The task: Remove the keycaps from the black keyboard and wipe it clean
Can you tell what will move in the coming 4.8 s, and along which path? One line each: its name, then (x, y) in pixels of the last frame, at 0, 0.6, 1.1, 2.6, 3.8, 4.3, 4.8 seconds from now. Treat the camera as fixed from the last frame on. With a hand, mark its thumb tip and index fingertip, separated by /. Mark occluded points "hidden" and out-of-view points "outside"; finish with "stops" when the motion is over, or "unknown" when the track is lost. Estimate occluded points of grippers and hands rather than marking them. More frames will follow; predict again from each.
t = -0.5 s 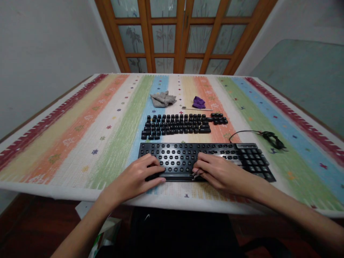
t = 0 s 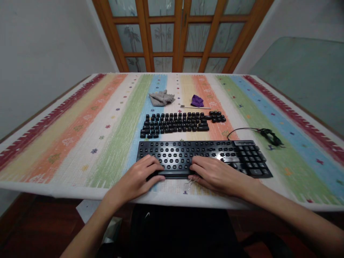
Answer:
black wire keycap puller: (192, 179) (192, 173) (192, 174) (188, 136) (215, 147) (234, 155) (224, 159)
black spacebar keycap: (175, 173) (174, 173) (172, 173) (171, 136) (174, 135) stops
left hand: (163, 177)/(165, 173) (163, 176)/(164, 171) (162, 174)/(163, 174) (144, 146)/(145, 145) (160, 153)/(163, 150) (201, 179)/(199, 172) (209, 184)/(204, 168)
right hand: (191, 176)/(195, 175) (188, 175)/(189, 173) (185, 179)/(188, 175) (183, 136)/(180, 133) (202, 150)/(199, 149) (229, 152)/(225, 167) (210, 157)/(214, 169)

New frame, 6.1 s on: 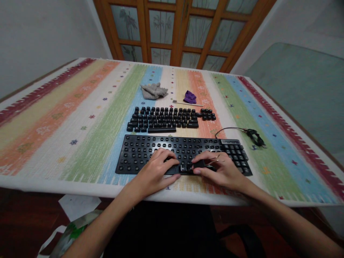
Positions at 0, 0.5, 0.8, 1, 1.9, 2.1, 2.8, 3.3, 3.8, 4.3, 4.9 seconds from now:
black wire keycap puller: (202, 164) (191, 163) (198, 164) (194, 169) (195, 143) (194, 146) (208, 141) (209, 149) (217, 144) (219, 148) (217, 150)
small black keycap: (183, 168) (183, 168) (183, 168) (183, 168) (185, 163) (183, 161) (184, 152) (188, 150) (187, 143) (180, 133) (178, 130)
left hand: (179, 174)/(182, 166) (179, 174)/(181, 165) (179, 175)/(180, 166) (180, 175)/(180, 166) (180, 175)/(181, 163) (183, 169)/(185, 156) (188, 156)/(186, 150) (188, 152)/(195, 149) (187, 144)/(192, 142) (182, 133)/(182, 133) (182, 131)/(181, 130)
right hand: (193, 171)/(192, 165) (182, 170)/(182, 167) (189, 170)/(187, 166) (187, 175)/(185, 169) (186, 150)/(188, 154) (186, 153)/(186, 154) (200, 145)/(196, 143) (203, 155)/(199, 149) (212, 146)/(208, 144) (210, 150)/(207, 148) (210, 152)/(207, 151)

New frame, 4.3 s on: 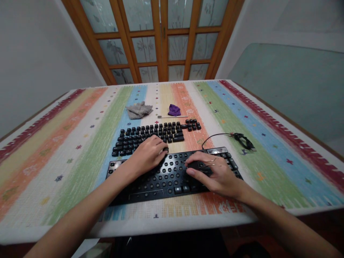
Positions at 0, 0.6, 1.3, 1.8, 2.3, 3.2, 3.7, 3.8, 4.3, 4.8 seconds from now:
black wire keycap puller: (198, 166) (197, 168) (199, 183) (190, 187) (191, 189) (187, 187) (182, 192) (180, 192) (181, 173) (186, 161)
small black keycap: (178, 190) (178, 190) (178, 190) (178, 190) (178, 190) (178, 190) (178, 190) (178, 190) (179, 188) (177, 177)
left hand: (166, 151)/(167, 150) (168, 148)/(167, 147) (166, 147)/(167, 145) (167, 179)/(169, 173) (166, 178)/(168, 174) (167, 178)/(168, 173) (167, 179)/(168, 174) (167, 179)/(168, 174) (167, 178)/(168, 173) (174, 185)/(176, 174)
right hand: (189, 170)/(187, 167) (190, 172)/(188, 170) (192, 190)/(190, 187) (184, 196)/(183, 190) (185, 195)/(182, 193) (183, 191)/(179, 189) (180, 196)/(176, 195) (178, 195)/(176, 194) (175, 181)/(177, 182) (180, 169)/(178, 169)

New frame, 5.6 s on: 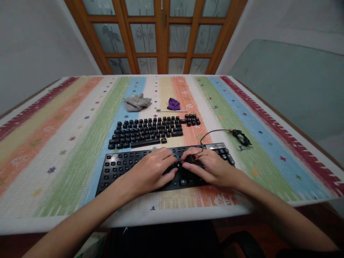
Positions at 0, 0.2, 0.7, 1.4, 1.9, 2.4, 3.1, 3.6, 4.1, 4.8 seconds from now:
black wire keycap puller: (191, 158) (193, 154) (194, 157) (194, 161) (203, 177) (199, 178) (192, 183) (191, 177) (194, 174) (188, 159)
small black keycap: (178, 165) (176, 157) (174, 140) (171, 140) stops
small black keycap: (184, 183) (184, 183) (184, 183) (184, 183) (184, 183) (184, 183) (184, 183) (184, 183) (184, 181) (184, 174)
left hand: (177, 170)/(177, 169) (175, 160)/(175, 157) (174, 142)/(173, 141) (172, 141)/(171, 141) (170, 141)/(169, 140) (171, 164)/(170, 155) stops
right hand: (184, 166)/(181, 164) (185, 161)/(183, 159) (187, 163)/(184, 161) (189, 167)/(186, 164) (198, 183)/(193, 180) (193, 184)/(188, 182) (186, 187)/(185, 183) (186, 184)/(184, 184) (189, 182)/(189, 184) (180, 169)/(183, 171)

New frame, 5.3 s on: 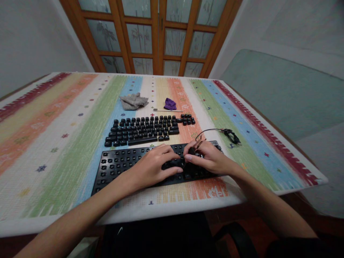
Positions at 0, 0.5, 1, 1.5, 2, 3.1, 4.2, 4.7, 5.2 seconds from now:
black wire keycap puller: (193, 150) (193, 154) (207, 146) (205, 165) (205, 169) (196, 162) (197, 152) (202, 159) (214, 150)
small black keycap: (181, 164) (179, 163) (177, 149) (174, 137) stops
small black keycap: (188, 176) (188, 176) (188, 176) (188, 176) (188, 176) (189, 175) (184, 162) (183, 161) (181, 140)
left hand: (181, 170)/(182, 162) (178, 166)/(177, 166) (177, 150)/(175, 150) (174, 138)/(171, 139) (172, 138)/(169, 140) (181, 182)/(178, 172) (183, 165)/(181, 163) (183, 165)/(181, 164) (181, 143)/(180, 141)
right hand: (186, 157)/(184, 158) (186, 160)/(185, 162) (199, 149)/(196, 150) (198, 169)/(195, 168) (199, 175)/(197, 173) (189, 168)/(188, 170) (190, 157)/(187, 156) (192, 166)/(192, 161) (208, 154)/(204, 150)

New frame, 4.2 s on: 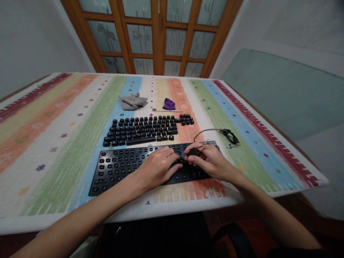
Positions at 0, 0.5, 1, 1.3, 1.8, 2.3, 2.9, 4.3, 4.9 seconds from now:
black wire keycap puller: (195, 152) (199, 159) (211, 150) (210, 152) (210, 153) (219, 157) (213, 164) (202, 150) (204, 147)
small black keycap: (182, 162) (181, 161) (179, 141) (177, 138) stops
small black keycap: hidden hidden (200, 158) (200, 158) (200, 158) (200, 158) (200, 158) (193, 162) (192, 157)
left hand: (181, 165)/(178, 164) (180, 165)/(178, 165) (179, 143)/(178, 141) (177, 139)/(176, 138) (175, 139)/(172, 138) (184, 171)/(183, 152) (177, 183)/(182, 158) (175, 192)/(178, 159) (189, 160)/(187, 156)
right hand: (187, 157)/(184, 156) (189, 166)/(189, 161) (205, 154)/(201, 150) (203, 157)/(200, 153) (203, 158)/(200, 154) (212, 161)/(210, 158) (204, 167)/(205, 167) (194, 153)/(197, 158) (196, 151)/(195, 150)

